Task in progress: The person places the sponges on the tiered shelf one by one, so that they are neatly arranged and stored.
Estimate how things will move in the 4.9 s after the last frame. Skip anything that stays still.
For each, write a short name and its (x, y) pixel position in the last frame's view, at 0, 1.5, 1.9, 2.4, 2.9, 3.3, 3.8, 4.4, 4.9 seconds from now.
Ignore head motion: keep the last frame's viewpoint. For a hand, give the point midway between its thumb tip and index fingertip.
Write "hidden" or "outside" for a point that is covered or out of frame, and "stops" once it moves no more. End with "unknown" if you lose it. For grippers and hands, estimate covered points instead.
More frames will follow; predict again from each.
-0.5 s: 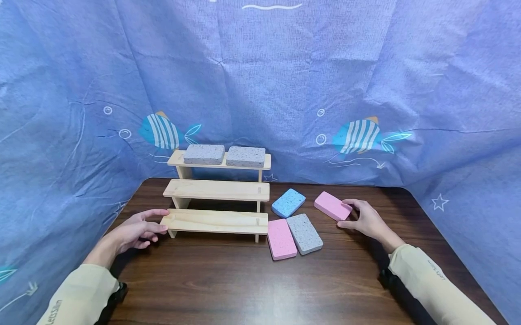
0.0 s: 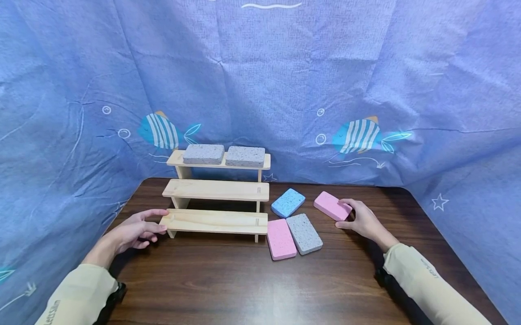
pink sponge: (332, 206) (332, 205) (330, 201) (337, 188) (329, 181) (316, 183) (304, 178) (277, 178) (246, 179)
right hand: (340, 215) (338, 214) (339, 207) (342, 188) (337, 180) (325, 182) (314, 182) (289, 179) (256, 180)

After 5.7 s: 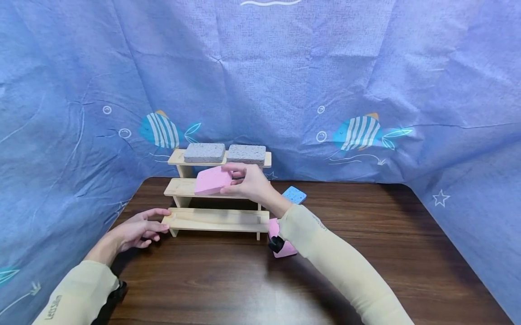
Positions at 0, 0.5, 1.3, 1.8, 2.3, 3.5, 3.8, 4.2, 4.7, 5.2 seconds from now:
pink sponge: (213, 181) (203, 181) (198, 185) stops
right hand: (219, 180) (209, 181) (206, 188) (206, 188) (207, 187) (208, 184) (209, 185) (227, 185) (287, 197) (310, 228)

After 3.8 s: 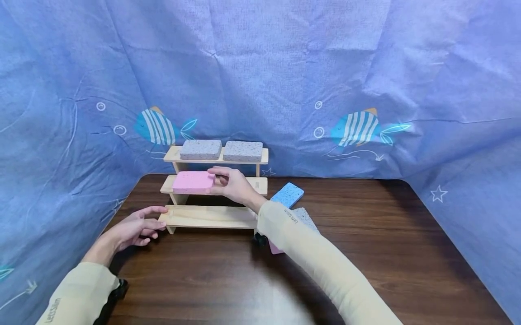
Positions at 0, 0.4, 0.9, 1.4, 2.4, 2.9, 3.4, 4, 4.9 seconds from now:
gray speckled sponge: (306, 220) (306, 220) (306, 220) (306, 220) (314, 213) (329, 207) stops
right hand: (205, 182) (223, 182) (284, 195) (307, 225) (327, 218) (336, 213) (342, 209) stops

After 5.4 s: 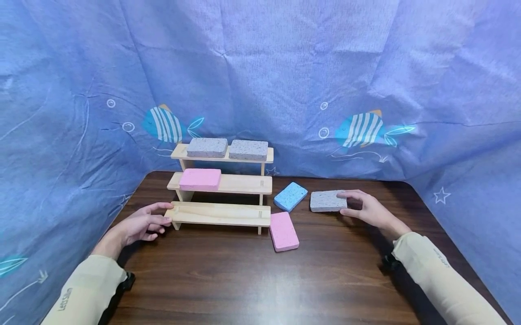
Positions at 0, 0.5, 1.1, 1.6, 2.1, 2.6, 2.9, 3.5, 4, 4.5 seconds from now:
gray speckled sponge: (328, 201) (321, 200) (313, 199) (306, 201) (292, 201) (286, 195) (282, 191) (277, 185) (273, 182) (265, 176)
right hand: (340, 204) (331, 200) (324, 197) (315, 202) (305, 202) (302, 193) (298, 189) (294, 183) (290, 179) (283, 174)

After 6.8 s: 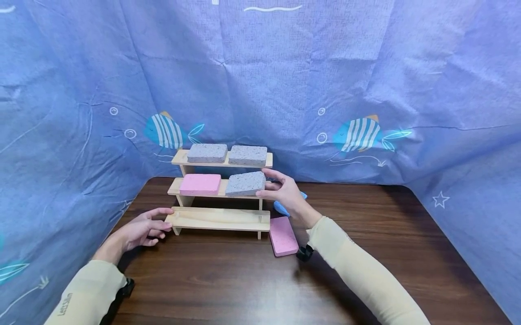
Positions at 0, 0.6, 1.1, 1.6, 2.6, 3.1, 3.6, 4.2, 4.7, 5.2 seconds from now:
right hand: (259, 181) (257, 187) (257, 187) (255, 185) (258, 186) (258, 185) (262, 188) (277, 217) (283, 242) (290, 248)

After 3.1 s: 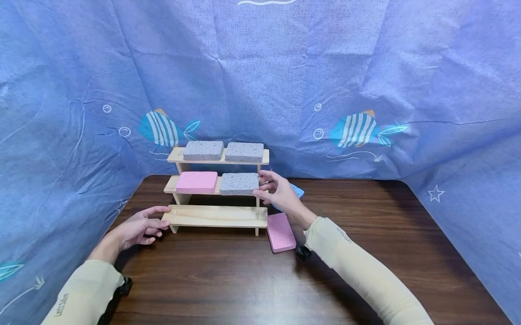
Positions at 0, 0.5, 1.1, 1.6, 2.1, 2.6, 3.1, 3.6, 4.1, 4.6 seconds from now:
pink sponge: (281, 233) (281, 233) (281, 233) (281, 232) (283, 232) (300, 223) (304, 219) stops
right hand: (255, 182) (259, 185) (274, 214) (281, 239) (288, 245) (303, 232) (314, 223) stops

